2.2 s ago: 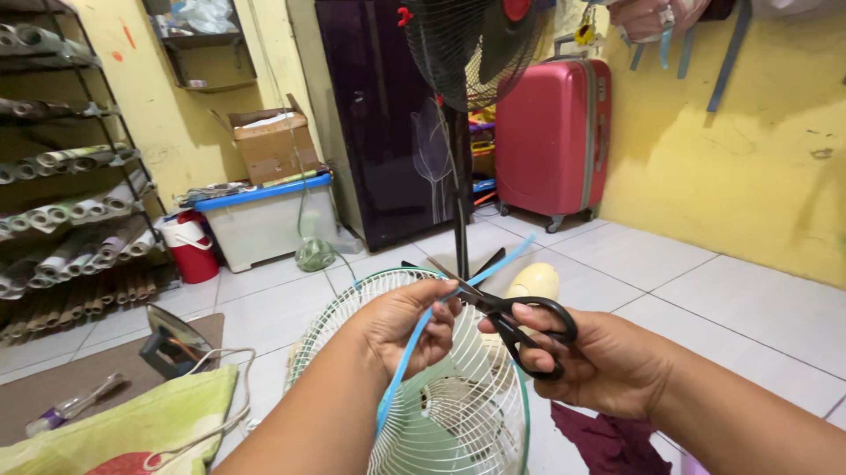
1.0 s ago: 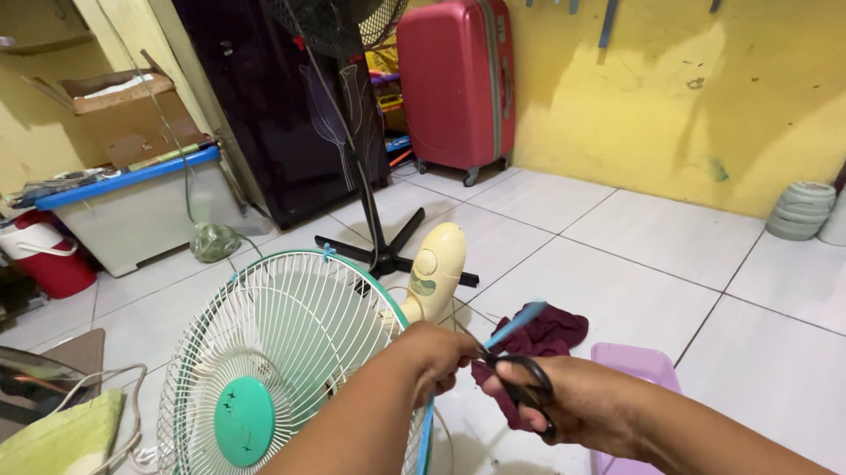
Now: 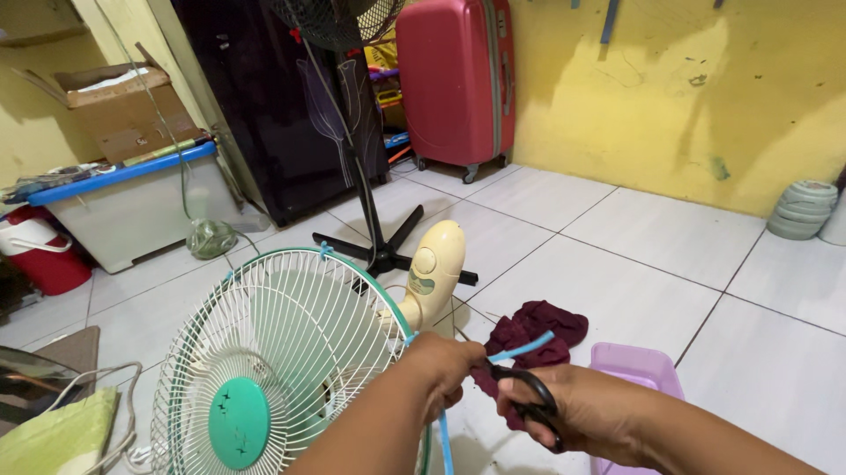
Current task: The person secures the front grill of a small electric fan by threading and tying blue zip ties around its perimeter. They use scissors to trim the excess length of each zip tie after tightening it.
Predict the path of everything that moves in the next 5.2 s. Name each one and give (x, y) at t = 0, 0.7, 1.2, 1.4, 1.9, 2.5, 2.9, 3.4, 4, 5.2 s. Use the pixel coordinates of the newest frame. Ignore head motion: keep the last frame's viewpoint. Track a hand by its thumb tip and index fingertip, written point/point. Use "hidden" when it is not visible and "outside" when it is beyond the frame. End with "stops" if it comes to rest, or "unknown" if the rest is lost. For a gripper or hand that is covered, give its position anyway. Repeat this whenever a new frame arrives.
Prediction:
black-handled scissors: (509, 380) (527, 285) (546, 247) (495, 295) (435, 312) (463, 342) (524, 401) (520, 453) outside outside
blue zip tie: (446, 442) (438, 407) (388, 358) (369, 330) (379, 344) (426, 338) (447, 358) (472, 381) (499, 406) (387, 436)
blue zip tie: hidden hidden (463, 285) (413, 258) (453, 270) (480, 308) (525, 374) outside stops
blue zip tie: (524, 348) hidden hidden hidden hidden hidden hidden hidden outside outside
left hand: (482, 353)/(475, 367) (496, 330)/(497, 334) (429, 314)/(434, 317) (389, 293)/(393, 299) (410, 303)/(414, 314) (445, 328)/(442, 335) (497, 385)/(495, 392) (502, 441)/(495, 453) (490, 405)/(501, 401) (367, 448)/(363, 437)
right hand: (502, 379)/(512, 418) (504, 316)/(512, 303) (513, 282)/(526, 266) (485, 304)/(479, 315) (437, 319)/(430, 342) (464, 351)/(492, 386) (514, 411)/(531, 436) (512, 465)/outside outside (487, 455)/(492, 464)

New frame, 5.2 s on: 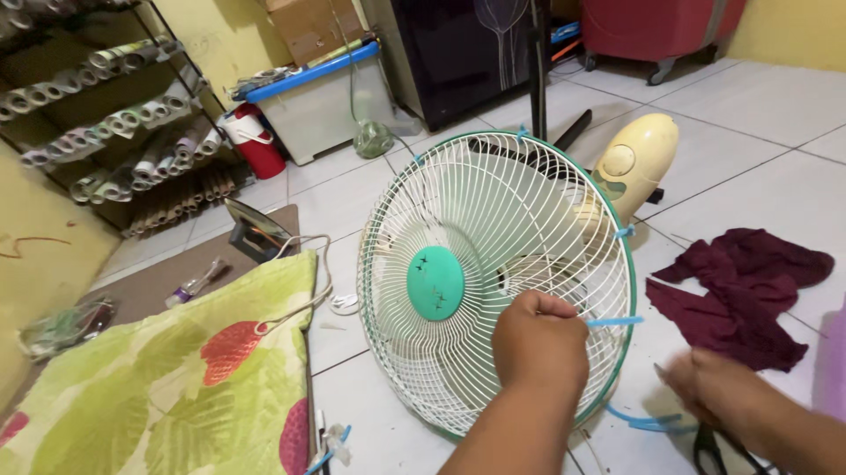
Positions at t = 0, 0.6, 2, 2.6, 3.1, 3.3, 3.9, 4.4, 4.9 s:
small green and white electric fan: (500, 277) (500, 277) (451, 242) stops
blue zip tie: (601, 322) (652, 371) (568, 243) (541, 217) stops
left hand: (577, 329)/(572, 318) (582, 347)/(545, 326) (458, 256)/(401, 274) (473, 281)/(452, 224) (510, 276)/(513, 229) (518, 264)/(514, 225) (527, 243)/(523, 218) (522, 229)/(527, 212) (518, 234)/(511, 215)
right hand: (673, 378)/(677, 388) (649, 368)/(641, 370) (565, 244)/(563, 244) (546, 219)/(546, 218) (548, 225)/(546, 221) (547, 224)/(546, 220) (544, 225)/(540, 221) stops

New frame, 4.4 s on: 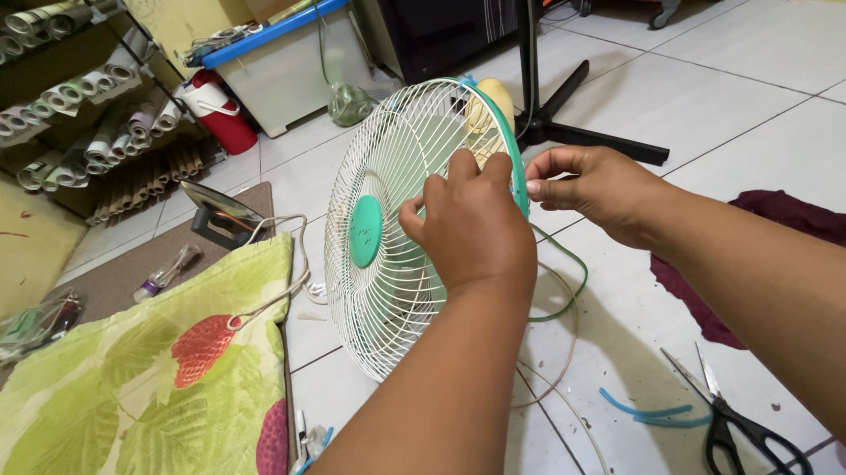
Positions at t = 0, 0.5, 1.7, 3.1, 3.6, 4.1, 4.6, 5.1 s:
blue zip tie: (525, 187) (525, 187) (534, 162) (528, 159) (529, 160) (524, 157) stops
left hand: (502, 197)/(508, 176) (499, 203)/(490, 180) (514, 163)/(506, 168) (526, 187)/(516, 173) (514, 170)/(515, 171) (526, 172)/(518, 165) (525, 159)/(519, 162) (518, 158)/(510, 162)
right hand: (529, 190)/(525, 187) (529, 195)/(522, 181) (536, 167)/(539, 158) (531, 163)/(531, 164) (536, 171)/(537, 164) (529, 164)/(527, 158) (526, 162)/(524, 152) (521, 159)/(522, 164)

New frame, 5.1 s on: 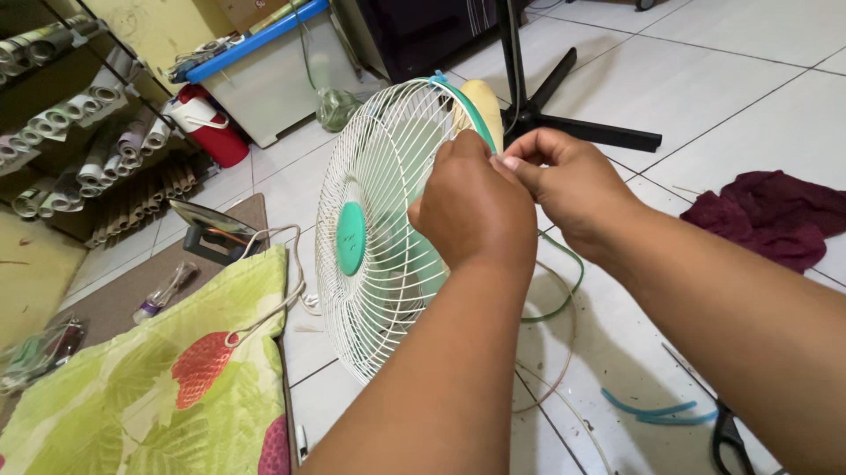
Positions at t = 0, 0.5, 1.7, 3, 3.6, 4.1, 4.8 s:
blue zip tie: (500, 157) (501, 158) (494, 160) (501, 152) (491, 155) (487, 150) (483, 142)
left hand: (498, 160)/(490, 164) (485, 159)/(481, 149) (485, 180)/(483, 154) (492, 150)/(489, 143) (492, 169)/(481, 145) (488, 157)/(476, 144) (479, 143)/(478, 140)
right hand: (503, 159)/(504, 164) (509, 166)/(509, 168) (506, 168)/(504, 160) (500, 165)/(499, 174) (504, 152)/(503, 140) (498, 138)/(498, 139) (493, 163)/(499, 163)

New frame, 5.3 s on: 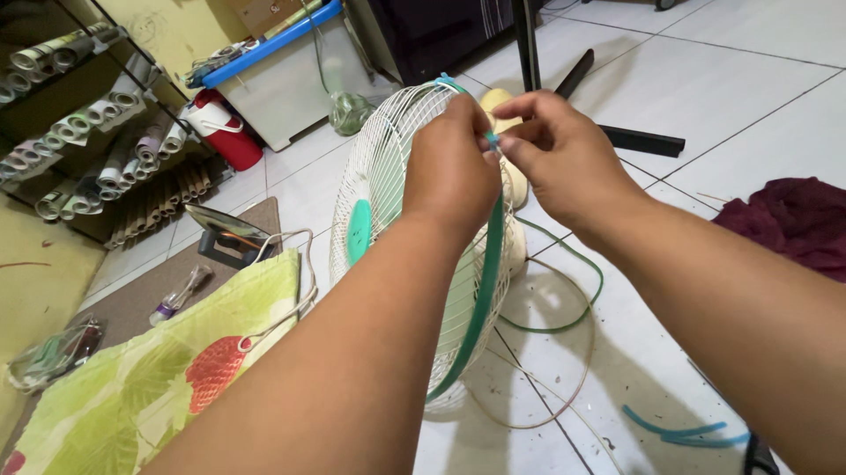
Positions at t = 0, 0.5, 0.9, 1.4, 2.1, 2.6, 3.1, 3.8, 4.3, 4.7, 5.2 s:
small green and white electric fan: (426, 240) (425, 239) (427, 241) (434, 248) (426, 236) (424, 237) (414, 235) (403, 235) stops
blue zip tie: (492, 140) (492, 148) (501, 156) (476, 125) (439, 79) stops
blue zip tie: (670, 431) (670, 431) (670, 431) hidden hidden (614, 350) (529, 323) (531, 268) (514, 226) (499, 231) (503, 230)
left hand: (488, 152)/(480, 132) (473, 145)/(475, 140) (488, 145)/(485, 138) (497, 154)/(492, 148) (467, 141)/(458, 113) (394, 234)/(377, 216) (439, 380)/(421, 345) (479, 276)/(465, 257) (466, 267)/(454, 242) (469, 271)/(455, 253) (475, 269)/(461, 255)
right hand: (505, 142)/(499, 128) (503, 148)/(506, 154) (511, 163)/(517, 161) (503, 189)/(508, 180) (631, 399)/(639, 388) (622, 364)/(628, 366) (527, 312)/(521, 314) (545, 274)/(542, 276) (525, 227)/(523, 229) (515, 231)/(513, 231) (520, 230)/(522, 231)

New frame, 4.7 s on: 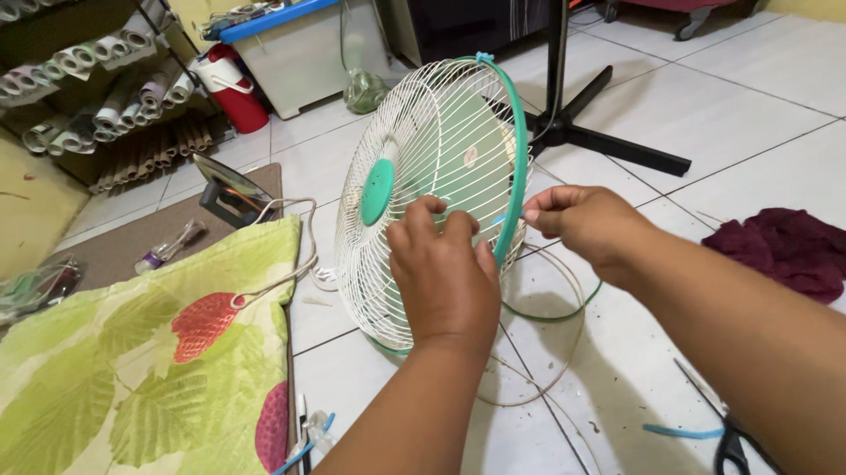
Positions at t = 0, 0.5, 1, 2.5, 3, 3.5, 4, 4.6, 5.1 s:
blue zip tie: (516, 216) (518, 216) (551, 205) (550, 204) (530, 202) (500, 213) (542, 206) (563, 190) (576, 184)
left hand: (485, 248)/(474, 229) (491, 248)/(479, 232) (506, 254)/(482, 229) (490, 253)/(465, 218) (489, 259)/(460, 221) (486, 248)/(461, 233) (497, 220)/(490, 220) (510, 215)/(501, 210) (504, 212)/(503, 204)
right hand: (527, 220)/(525, 220) (533, 220)/(534, 222) (562, 214)/(560, 217) (535, 222)/(529, 214) (517, 214)/(515, 217) (500, 221)/(496, 223) (511, 221)/(511, 219) (519, 218)/(510, 213) (522, 219)/(519, 218)

